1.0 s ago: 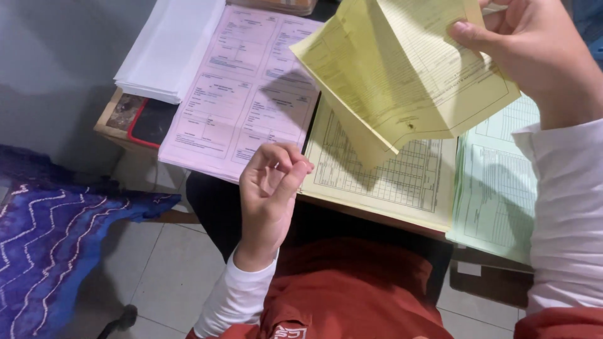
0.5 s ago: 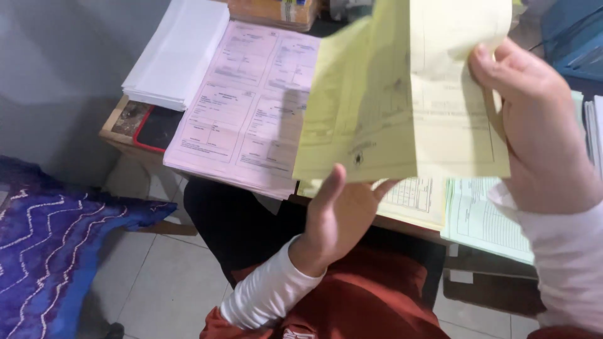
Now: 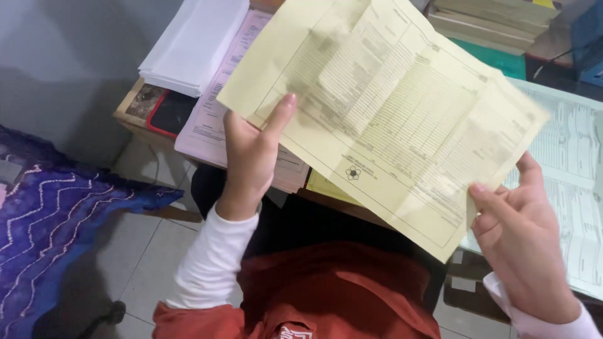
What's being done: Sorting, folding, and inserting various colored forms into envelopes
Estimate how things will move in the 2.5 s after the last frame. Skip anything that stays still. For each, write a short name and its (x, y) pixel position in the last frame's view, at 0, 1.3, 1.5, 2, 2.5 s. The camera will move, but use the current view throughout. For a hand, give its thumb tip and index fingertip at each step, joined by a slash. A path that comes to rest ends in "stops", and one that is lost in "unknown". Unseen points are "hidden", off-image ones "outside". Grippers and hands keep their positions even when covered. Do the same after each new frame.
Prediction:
creased yellow form: (386, 108) (394, 117) (391, 124) stops
left hand: (295, 101)/(284, 79) (379, 56)/(373, 20) (380, 51)/(379, 17) (413, 79)/(410, 41) (410, 83)/(407, 47)
right hand: (480, 188)/(517, 164) (371, 207)/(391, 163) (368, 204)/(385, 167) (375, 208)/(388, 170) (372, 207)/(385, 164)

